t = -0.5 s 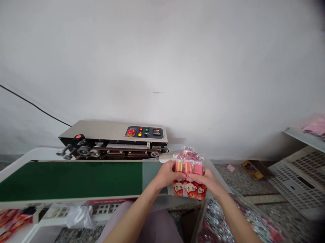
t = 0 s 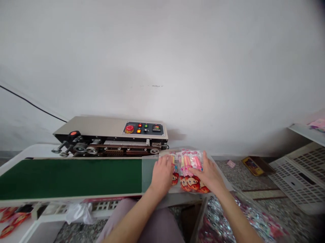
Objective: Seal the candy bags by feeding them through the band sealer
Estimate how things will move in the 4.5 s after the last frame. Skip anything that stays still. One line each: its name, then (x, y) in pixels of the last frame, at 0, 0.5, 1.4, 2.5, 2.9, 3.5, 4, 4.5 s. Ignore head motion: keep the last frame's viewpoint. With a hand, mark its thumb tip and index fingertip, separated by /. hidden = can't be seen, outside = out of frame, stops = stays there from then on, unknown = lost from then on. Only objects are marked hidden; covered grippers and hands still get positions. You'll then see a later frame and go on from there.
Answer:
pink cartoon candy bag: hidden (161, 170) (89, 171) hidden hidden hidden hidden hidden
pink cartoon candy bag: hidden hidden (159, 170) (51, 173) (51, 173) hidden hidden hidden
pink cartoon candy bag: hidden hidden hidden (168, 172) (145, 171) (83, 173) (83, 173) hidden
pink cartoon candy bag: hidden hidden hidden hidden (162, 172) (151, 170) (102, 172) (102, 172)
left hand: (172, 167)/(172, 156) (168, 175)/(169, 163) (162, 177)/(164, 164) (172, 179)/(173, 165) (157, 174)/(157, 163) (157, 176)/(157, 163) (164, 175)/(165, 162) (163, 175)/(167, 163)
right hand: (191, 167)/(203, 151) (174, 167)/(175, 156) (170, 162)/(168, 154) (181, 172)/(183, 158) (163, 171)/(166, 158) (169, 171)/(168, 160) (173, 171)/(173, 163) (173, 171)/(171, 162)

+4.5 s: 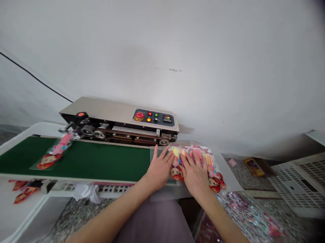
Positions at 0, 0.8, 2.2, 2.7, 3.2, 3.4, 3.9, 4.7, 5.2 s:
pink cartoon candy bag: (176, 164) (153, 161) hidden hidden hidden hidden hidden hidden hidden
pink cartoon candy bag: hidden (171, 164) (87, 156) (87, 156) hidden hidden hidden hidden hidden
pink cartoon candy bag: hidden hidden (179, 164) (162, 162) (113, 158) (113, 158) (113, 158) hidden hidden
pink cartoon candy bag: hidden hidden hidden (178, 167) (177, 166) (171, 164) (129, 159) (38, 152) hidden
pink cartoon candy bag: hidden hidden hidden hidden hidden hidden hidden (179, 164) (166, 162)
left hand: (172, 168)/(176, 156) (156, 162)/(158, 151) (183, 176)/(182, 162) (165, 172)/(165, 159) (181, 175)/(182, 161) (174, 173)/(175, 159) (155, 166)/(158, 156) (180, 169)/(183, 158) (163, 164)/(170, 155)
right hand: (183, 164)/(181, 155) (171, 164)/(172, 154) (196, 155)/(191, 149) (173, 164)/(176, 153) (191, 164)/(192, 153) (190, 166)/(189, 156) (191, 165)/(190, 154) (190, 165)/(186, 155) (179, 166)/(175, 155)

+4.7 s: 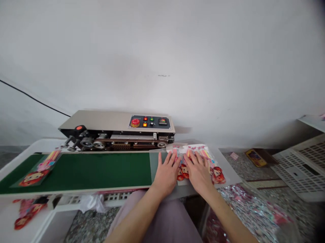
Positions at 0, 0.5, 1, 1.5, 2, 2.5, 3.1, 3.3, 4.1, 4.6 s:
pink cartoon candy bag: (177, 165) (165, 164) (129, 164) (129, 164) (129, 164) hidden hidden hidden hidden hidden
pink cartoon candy bag: hidden (176, 167) (175, 167) (174, 165) (161, 166) (4, 179) (4, 179) (4, 179) hidden hidden
pink cartoon candy bag: hidden hidden hidden hidden (173, 165) (179, 166) (173, 165) (167, 164) (93, 167) (93, 167)
pink cartoon candy bag: hidden hidden hidden hidden hidden hidden hidden (188, 167) (173, 165) (133, 165)
left hand: (179, 169)/(181, 158) (163, 166)/(168, 157) (160, 167)/(161, 158) (174, 171)/(175, 158) (159, 168)/(161, 157) (178, 173)/(180, 160) (177, 170)/(177, 158) (171, 170)/(172, 158) (179, 174)/(178, 161) (181, 176)/(181, 162)
right hand: (189, 164)/(184, 155) (178, 166)/(174, 156) (185, 169)/(183, 158) (186, 166)/(185, 156) (174, 163)/(173, 154) (191, 167)/(186, 159) (186, 161)/(179, 154) (191, 173)/(186, 163) (186, 167)/(188, 156) (185, 165)/(182, 156)

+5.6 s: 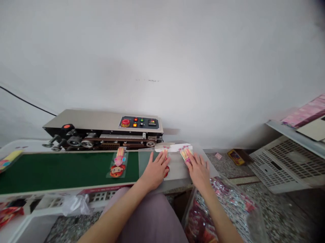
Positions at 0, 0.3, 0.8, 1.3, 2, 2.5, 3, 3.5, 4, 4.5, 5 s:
stack of pink candy bags: (192, 162) (180, 162) (168, 160) (173, 160) (174, 162) (175, 164) hidden hidden hidden hidden hidden
pink cartoon candy bag: (165, 163) (159, 162) (128, 162) (74, 166) hidden hidden hidden hidden hidden hidden hidden
pink cartoon candy bag: hidden hidden hidden (163, 162) (158, 164) (152, 161) (107, 163) (107, 163) hidden hidden hidden
pink cartoon candy bag: hidden hidden hidden hidden (166, 165) (166, 164) (166, 166) (167, 166) (157, 162) (126, 161) (77, 163)
pink cartoon candy bag: hidden hidden hidden hidden hidden hidden hidden (175, 165) (169, 161) (162, 161) (164, 160)
left hand: (167, 168)/(170, 158) (163, 167)/(164, 157) (147, 167)/(147, 158) (162, 166)/(164, 157) (165, 169)/(164, 159) (154, 166)/(155, 157) (151, 171)/(154, 160) (171, 175)/(171, 163) (162, 170)/(161, 159) (140, 172)/(141, 160) (169, 172)/(169, 160)
right hand: (187, 162)/(188, 154) (170, 161)/(177, 152) (158, 159)/(162, 151) (179, 160)/(176, 153) (178, 162)/(174, 154) (174, 152)/(169, 149) (171, 155)/(165, 150) (171, 153)/(164, 152) (170, 168)/(169, 158) (164, 167)/(162, 157) (164, 149)/(159, 148)

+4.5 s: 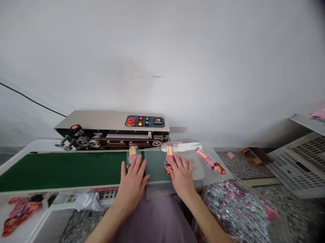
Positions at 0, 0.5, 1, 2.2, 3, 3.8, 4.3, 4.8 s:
pink cartoon candy bag: (133, 161) (85, 163) (85, 163) hidden hidden hidden hidden hidden
pink cartoon candy bag: (170, 161) (171, 160) (169, 162) (85, 165) hidden hidden hidden hidden
pink cartoon candy bag: (211, 163) (211, 163) (206, 160) (162, 161) (165, 166) (147, 166) (107, 175) hidden
left hand: (147, 172)/(147, 160) (177, 173)/(176, 160) (176, 173)/(176, 161) (149, 180)/(150, 167) (151, 181)/(152, 169) (147, 181)/(152, 167) (163, 199)/(170, 189) outside
right hand: (172, 167)/(169, 156) (171, 148)/(166, 147) (210, 162)/(202, 155) (164, 161)/(164, 152) (168, 164)/(163, 153) (148, 161)/(146, 154) (254, 237)/(242, 226) outside

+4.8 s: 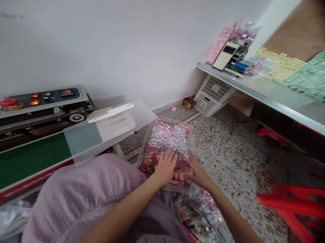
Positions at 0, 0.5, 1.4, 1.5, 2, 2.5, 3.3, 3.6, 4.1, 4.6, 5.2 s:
pink cartoon candy bag: hidden hidden (176, 174) (171, 170) (136, 145) (102, 128) (75, 134) (33, 145) (33, 145) hidden hidden
left hand: (175, 171)/(177, 157) (171, 167)/(175, 156) (174, 162)/(175, 159) (174, 160)/(174, 159) (147, 142)/(146, 143) (113, 134)/(114, 125) (76, 140)/(84, 132) (103, 143)/(106, 139) (141, 170)/(143, 171) (151, 171)/(152, 171) (164, 172)/(169, 159)
right hand: (186, 175)/(184, 160) (189, 176)/(187, 175) (181, 165)/(182, 168) (178, 162)/(179, 163) (142, 134)/(144, 134) (104, 115)/(103, 114) (157, 143)/(155, 143) (181, 161)/(179, 159) (158, 179)/(152, 174) (159, 172)/(152, 173) (185, 175)/(183, 165)

